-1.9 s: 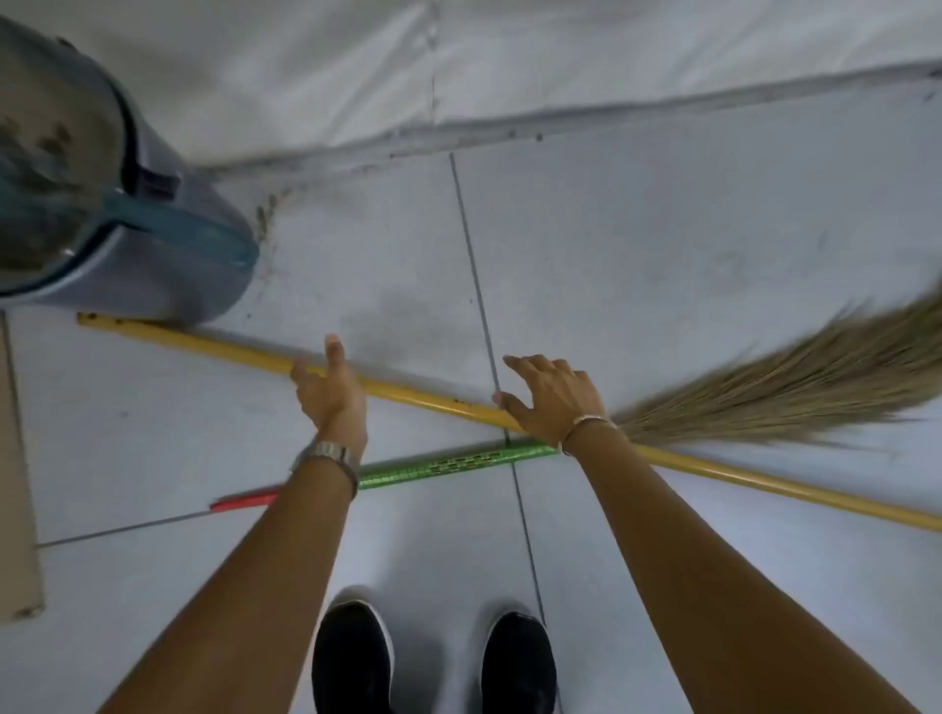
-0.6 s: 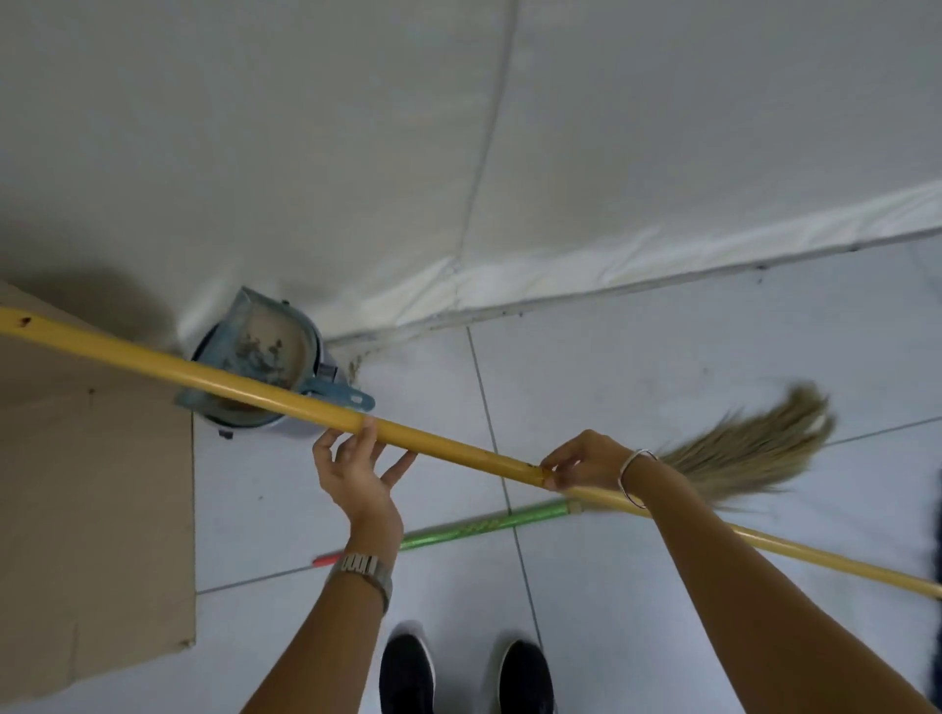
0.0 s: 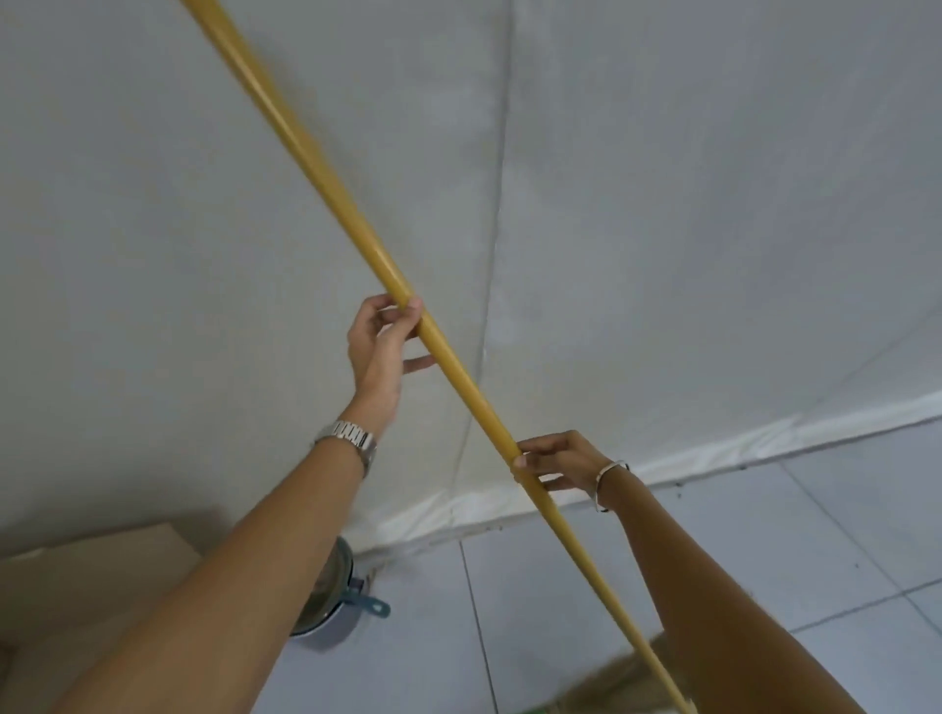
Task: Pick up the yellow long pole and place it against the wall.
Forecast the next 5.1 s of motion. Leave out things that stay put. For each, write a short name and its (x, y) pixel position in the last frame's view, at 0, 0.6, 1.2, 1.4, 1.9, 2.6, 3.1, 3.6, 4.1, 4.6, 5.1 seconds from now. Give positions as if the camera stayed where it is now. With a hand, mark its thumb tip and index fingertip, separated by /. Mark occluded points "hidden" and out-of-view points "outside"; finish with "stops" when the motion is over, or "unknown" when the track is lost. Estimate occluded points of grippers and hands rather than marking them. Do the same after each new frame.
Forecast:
flat mop with long yellow pole: (509, 453) (690, 234) hidden hidden hidden outside outside outside outside (118, 601) (118, 601)
left hand: (416, 305)/(407, 304) outside unknown
right hand: (517, 468)/(509, 457) (643, 328)/(631, 302) outside unknown

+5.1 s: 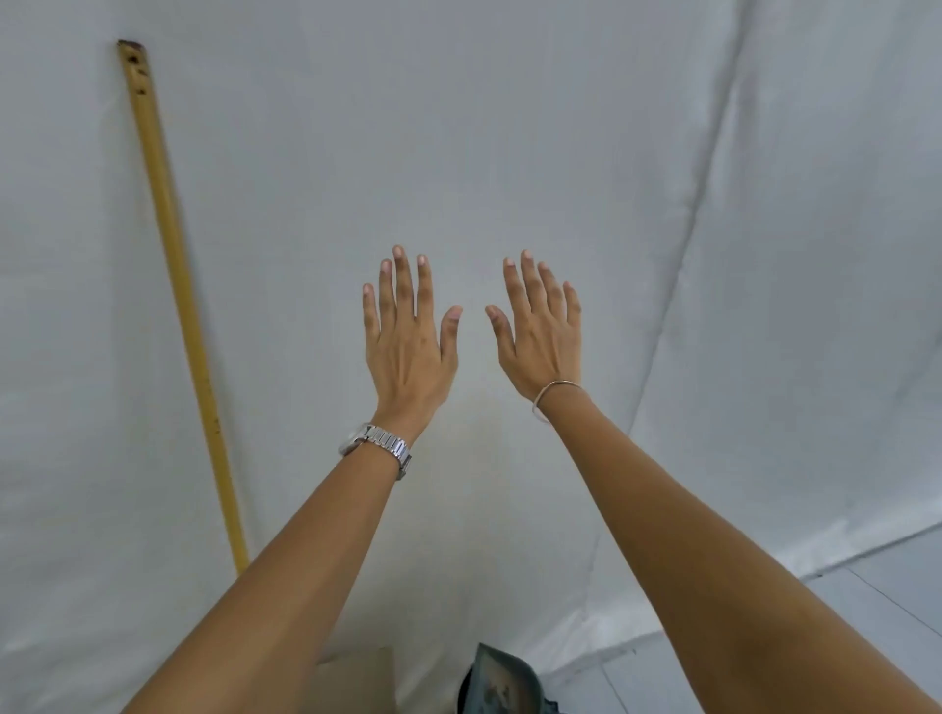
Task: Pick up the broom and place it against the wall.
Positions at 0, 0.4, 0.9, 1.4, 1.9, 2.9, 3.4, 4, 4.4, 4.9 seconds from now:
grass broom with red and green handle: hidden outside outside outside outside outside (684, 684) (707, 546) (723, 553) outside
left hand: (452, 304)/(414, 254) (674, 409)/(628, 365) (702, 481)/(664, 453) (689, 667)/(654, 647) outside outside (592, 563)/(587, 561) (669, 379)/(665, 371) (647, 299)/(625, 288) (407, 349)/(385, 327)
right hand: (496, 305)/(512, 260) (742, 401)/(743, 361) (739, 484)/(737, 454) (715, 658)/(704, 637) outside outside (643, 658)/(637, 645) (648, 519)/(646, 501) (608, 495)/(607, 472) (401, 632)/(407, 594)

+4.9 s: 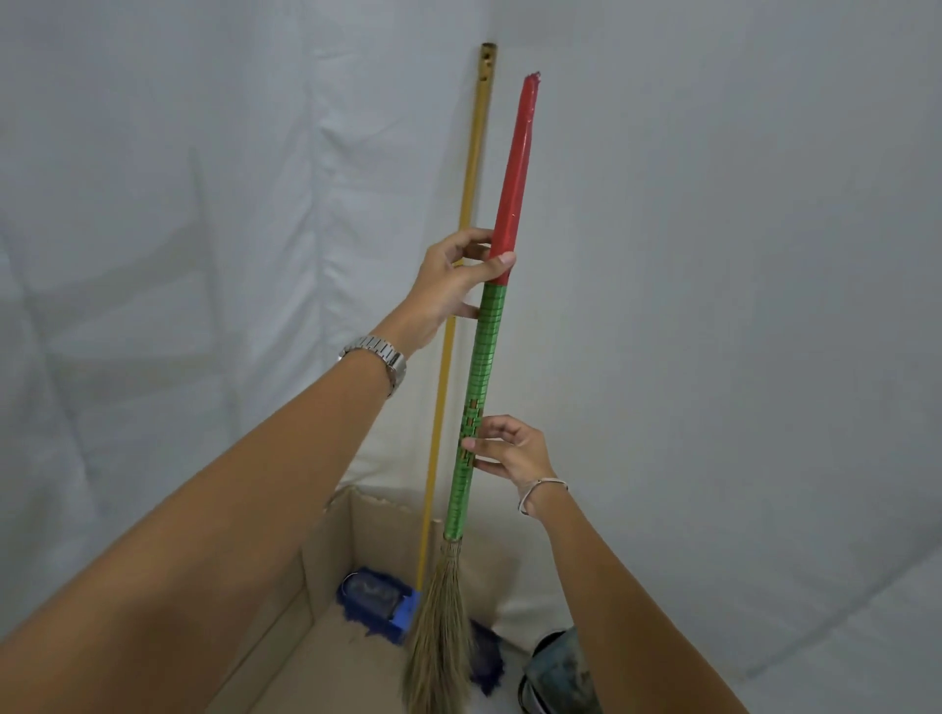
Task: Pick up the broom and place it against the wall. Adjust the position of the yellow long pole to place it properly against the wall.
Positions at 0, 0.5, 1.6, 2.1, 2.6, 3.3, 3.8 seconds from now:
grass broom with red and green handle: (455, 523) (361, 446) (326, 438) stops
left hand: (511, 254)/(507, 238) (395, 281)/(394, 270) (349, 369)/(342, 361) (326, 372)/(321, 366) (327, 368)/(328, 357) (362, 160)/(354, 132) (409, 171)/(402, 134)
right hand: (461, 450)/(475, 433) (376, 421)/(385, 408) (338, 444)/(344, 436) (328, 448)/(333, 438) (342, 423)/(361, 421) (395, 191)/(411, 166) (441, 158)/(463, 125)

